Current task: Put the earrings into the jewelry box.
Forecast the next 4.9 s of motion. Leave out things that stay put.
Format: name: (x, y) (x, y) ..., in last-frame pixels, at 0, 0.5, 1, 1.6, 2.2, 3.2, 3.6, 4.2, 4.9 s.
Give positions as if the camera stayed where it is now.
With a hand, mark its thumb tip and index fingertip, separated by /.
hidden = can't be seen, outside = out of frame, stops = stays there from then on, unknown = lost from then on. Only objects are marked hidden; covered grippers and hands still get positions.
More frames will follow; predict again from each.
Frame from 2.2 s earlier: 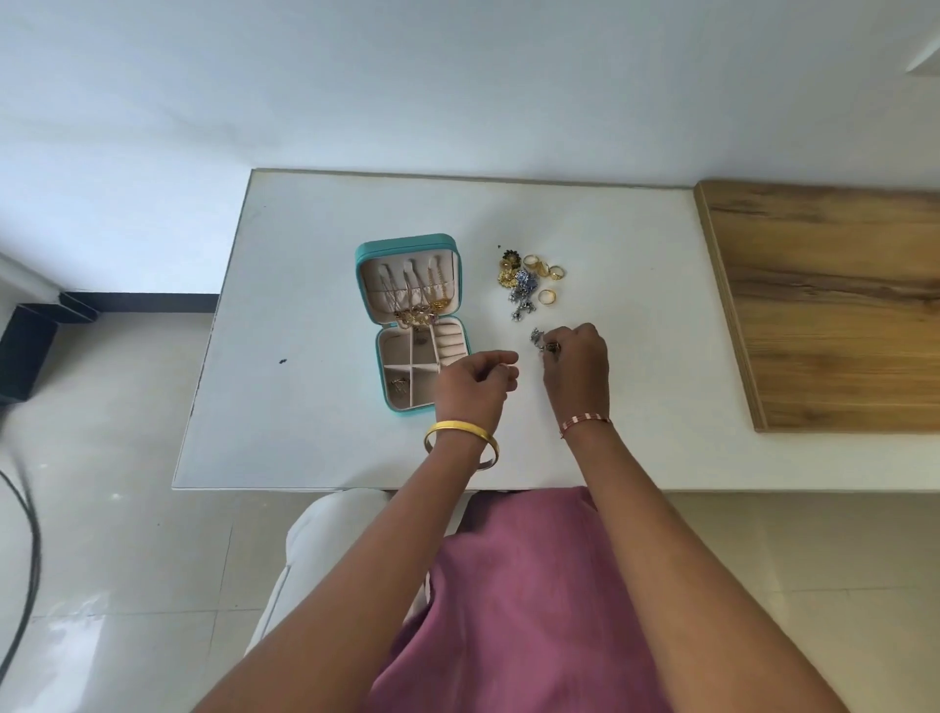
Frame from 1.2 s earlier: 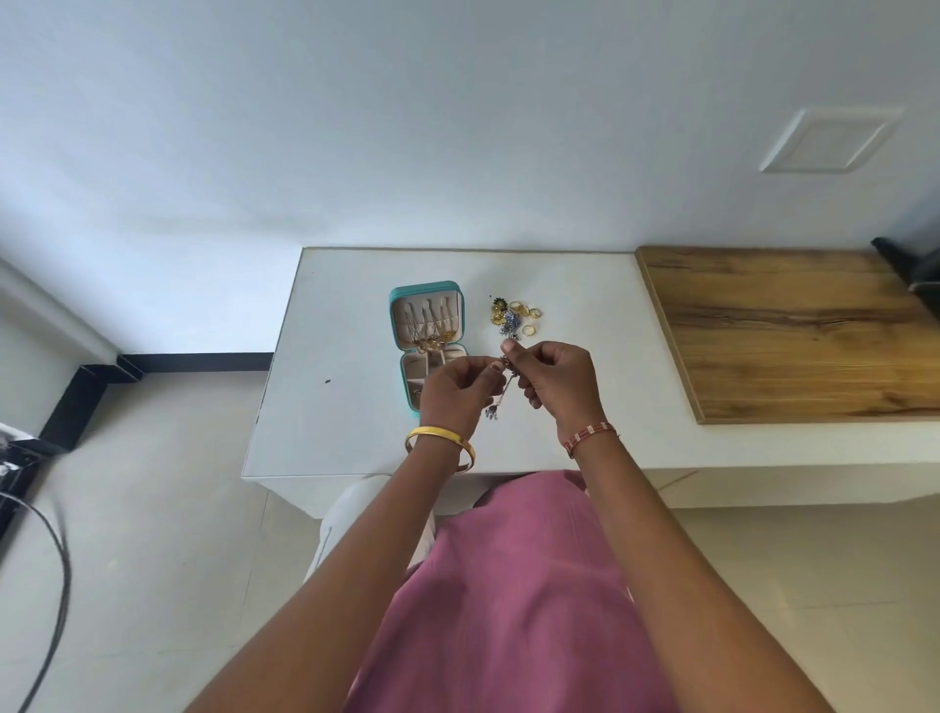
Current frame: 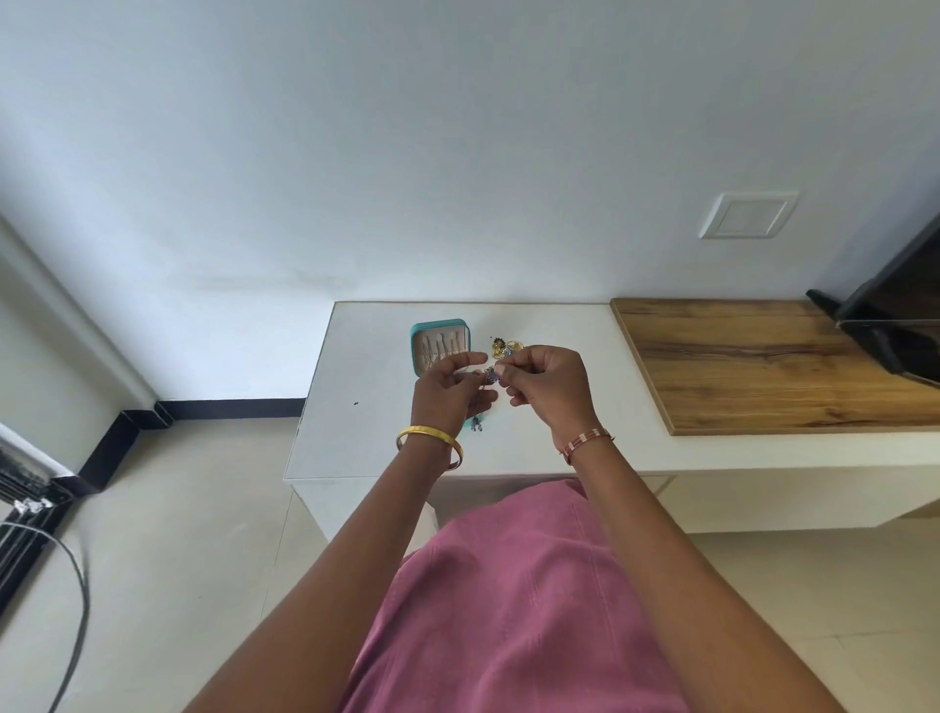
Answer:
silver dangling earring: (482, 400) (481, 409) (484, 411) (483, 382) (490, 378) (490, 374) (487, 376) (486, 380) (494, 416)
silver dangling earring: (508, 363) (508, 363) (508, 363) (508, 363) (508, 363) (508, 363) (502, 364) (509, 377) (513, 393)
blue and silver earring: (509, 354) (509, 354) (509, 354) (509, 354) (509, 354) (509, 354) (502, 357) (514, 367) (519, 395)
blue and silver earring: (507, 357) (507, 357) (507, 357) (507, 357) (507, 357) (507, 357) (500, 360) (512, 373) (529, 416)
left hand: (479, 375)/(485, 359) (475, 368)/(484, 366) (486, 380)/(484, 382) (486, 368)/(490, 366) (490, 363)/(498, 359) (491, 363)/(495, 361) (486, 366)/(492, 362) (485, 369)/(492, 366) (496, 405)/(501, 402)
right hand: (500, 369)/(497, 367) (502, 370)/(494, 359) (486, 373)/(486, 368) (494, 361)/(492, 360) (525, 353)/(524, 353) (519, 353)/(519, 351) (510, 361)/(508, 361) (524, 364)/(520, 362) (538, 400)/(533, 398)

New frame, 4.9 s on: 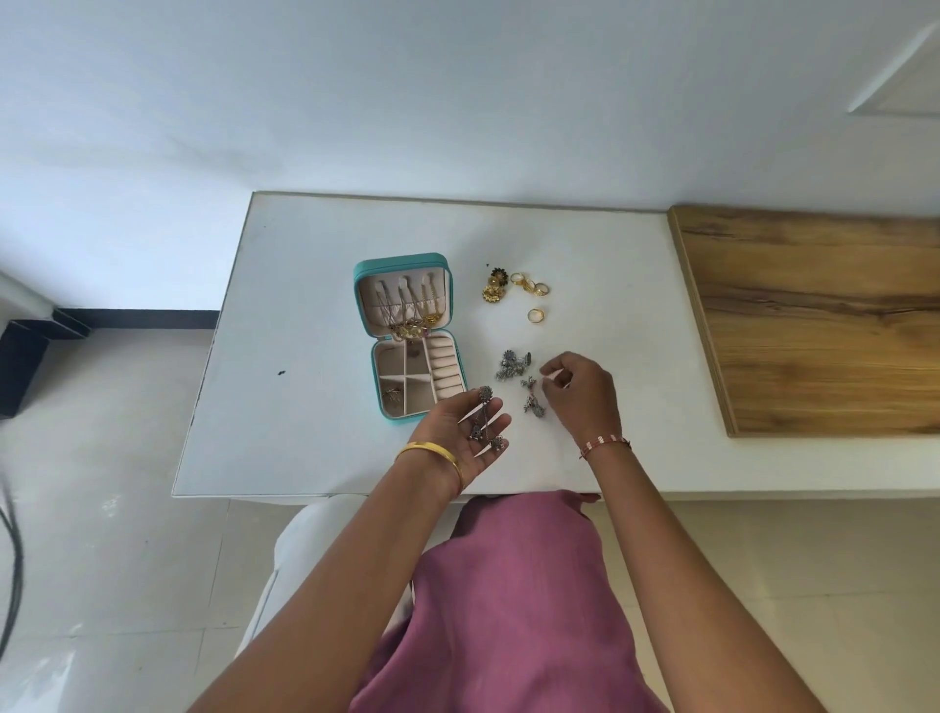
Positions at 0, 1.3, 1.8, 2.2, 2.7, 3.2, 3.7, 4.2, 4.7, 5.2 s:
silver dangling earring: (482, 419) (439, 413) (440, 425) (435, 433) (449, 421) (423, 433) (413, 404) (420, 383) (416, 399) (417, 397)
silver dangling earring: (513, 365) (501, 387) (471, 415) (449, 441) (457, 423) (427, 432) (417, 404) (422, 383) (418, 399) (419, 398)
left hand: (486, 398)/(494, 399) (442, 382)/(450, 388) (438, 387)/(458, 386) (437, 399)/(451, 395) (462, 384)/(477, 383) (436, 394)/(445, 398) (404, 391)/(426, 398) (353, 403)/(369, 394) (353, 420)/(373, 412) (389, 416)/(405, 410)
right hand: (549, 379)/(541, 374) (517, 368)/(501, 347) (466, 385)/(450, 369) (471, 385)/(446, 383) (472, 386)/(450, 363) (437, 397)/(435, 387) (427, 365)/(427, 352) (433, 370)/(429, 355) (420, 386)/(417, 379) (471, 380)/(462, 374)

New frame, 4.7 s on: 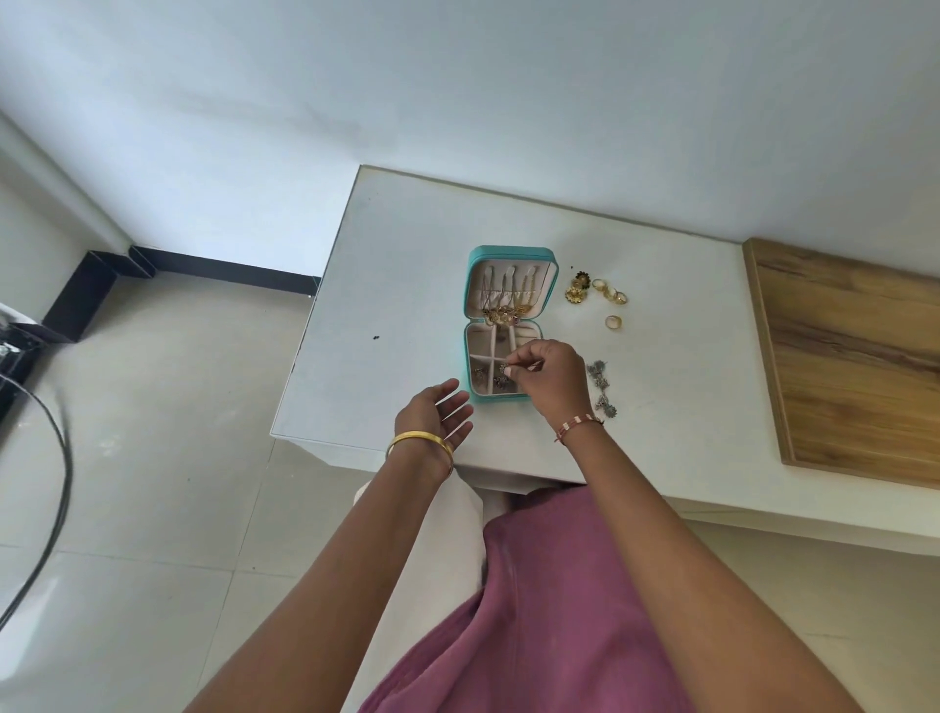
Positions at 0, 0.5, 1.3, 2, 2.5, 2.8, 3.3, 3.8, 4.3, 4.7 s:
blue and silver earring: (598, 373) (595, 372) (591, 371) (630, 358) (626, 379) (617, 379) (607, 398) (574, 415) (580, 406) (553, 378)
blue and silver earring: (605, 404) (605, 404) (605, 404) (605, 404) (605, 404) (605, 404) (605, 404) (602, 397) (604, 411) (586, 389)
left hand: (443, 391)/(461, 387) (480, 392)/(497, 388) (570, 391)/(594, 391) (591, 362)/(616, 364) (628, 359)/(632, 349) (620, 366)/(631, 366) (610, 398)/(611, 395) (577, 417)/(583, 402) (582, 405)/(583, 392) (556, 381)/(553, 364)
right hand: (508, 370)/(506, 363) (557, 371)/(548, 365) (607, 364)/(596, 354) (661, 348)/(661, 332) (653, 356)/(646, 342) (670, 355)/(661, 336) (641, 405)/(632, 398) (616, 410)/(611, 409) (618, 395)/(615, 383) (602, 364)/(594, 343)

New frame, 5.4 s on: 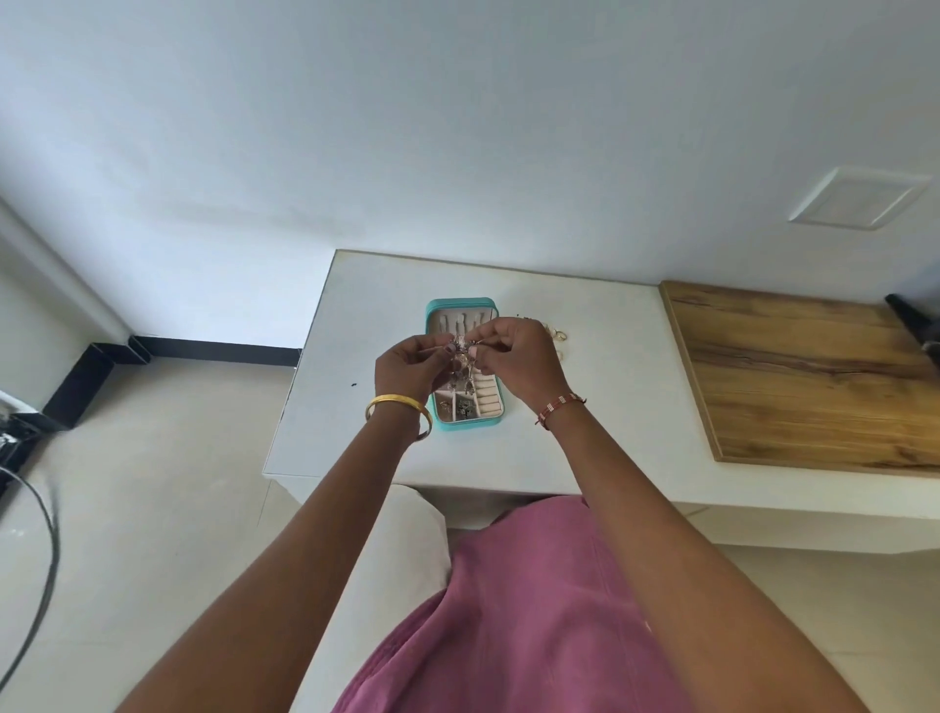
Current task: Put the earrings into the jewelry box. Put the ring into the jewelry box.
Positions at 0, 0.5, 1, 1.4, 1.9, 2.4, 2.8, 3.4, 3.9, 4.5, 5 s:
blue and silver earring: (455, 357) (460, 362) (461, 379) stops
blue and silver earring: (467, 363) (465, 364) (467, 380) stops
left hand: (450, 353)/(451, 344) (458, 364)/(458, 357) (446, 373)/(451, 365) (422, 398)/(426, 388) (435, 413)/(429, 397) (438, 413)/(434, 398) (435, 412)/(433, 398) (499, 372)/(509, 362) (531, 366)/(544, 356) (519, 350)/(526, 339) (519, 363)/(520, 348)
right hand: (480, 351)/(470, 337) (472, 361)/(469, 352) (473, 373)/(469, 365) (452, 403)/(462, 404) (453, 403)/(459, 404) (460, 401)/(464, 396) (460, 406)/(468, 403) (525, 372)/(529, 381) (559, 352)/(556, 350) (531, 337)/(527, 336) (538, 354)/(536, 350)

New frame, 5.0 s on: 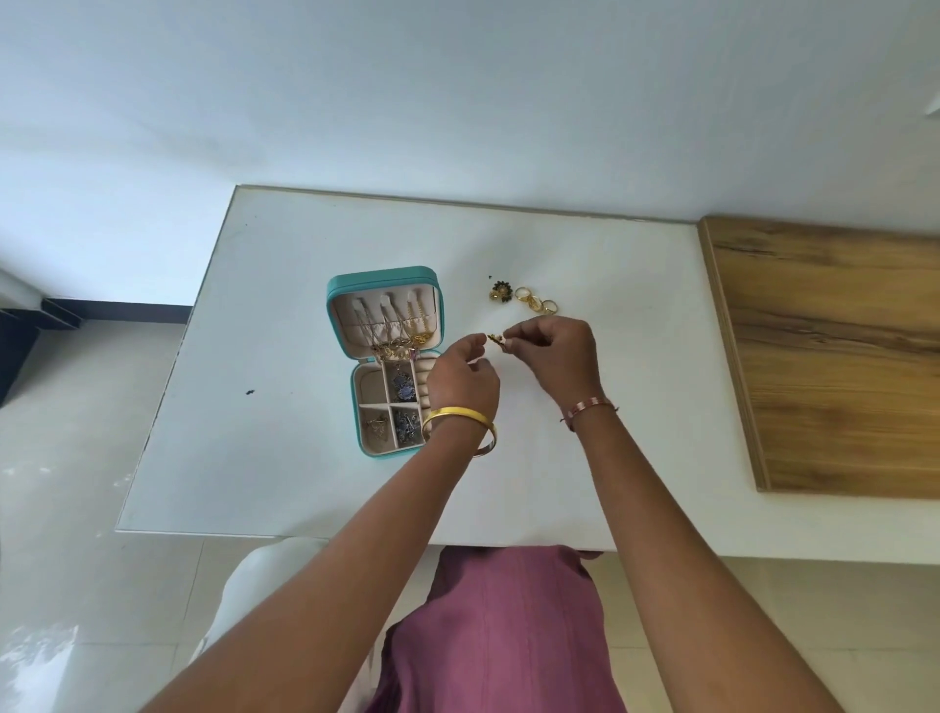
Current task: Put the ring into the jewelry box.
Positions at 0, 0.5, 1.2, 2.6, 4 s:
gold and black earring: (496, 340) (492, 325) (471, 363) (359, 380) (369, 380)
gold and black earring: (501, 291) (498, 290) hidden (381, 392) (369, 375)
left hand: (480, 359)/(485, 334) (489, 335)/(488, 327) (471, 366)/(468, 360) (354, 394)/(355, 382) (483, 393)/(508, 382)
right hand: (510, 344)/(508, 336) (511, 301)/(501, 293) (490, 328)/(481, 315) (389, 386)/(381, 374) (555, 379)/(544, 368)

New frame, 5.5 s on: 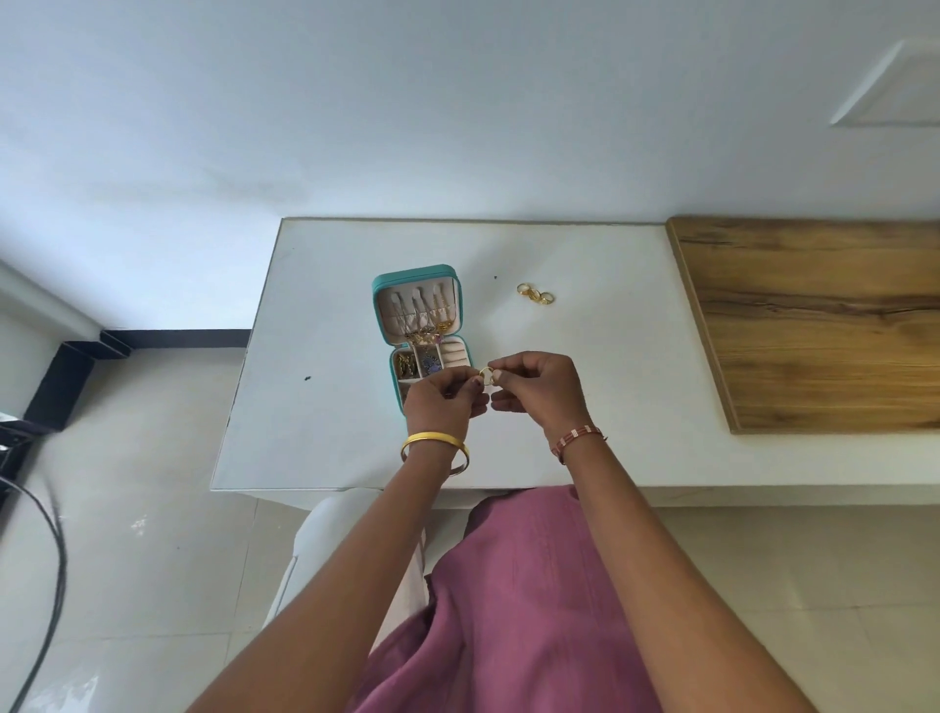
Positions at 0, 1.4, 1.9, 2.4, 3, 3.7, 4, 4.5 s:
gold ring: (486, 376) (458, 370) (473, 349) stops
gold ring: (546, 297) (546, 297) (546, 297) (539, 300) (488, 333) (475, 349) stops
left hand: (472, 382)/(477, 377) (397, 403)/(399, 380) (404, 390)/(405, 369) (416, 370)/(416, 350) stops
right hand: (498, 376)/(492, 367) (462, 361)/(457, 358) (524, 339)/(512, 331) (546, 313)/(539, 293) (494, 334)/(484, 320) (484, 340)/(468, 343) (480, 346)/(475, 344) (532, 314)/(523, 303)

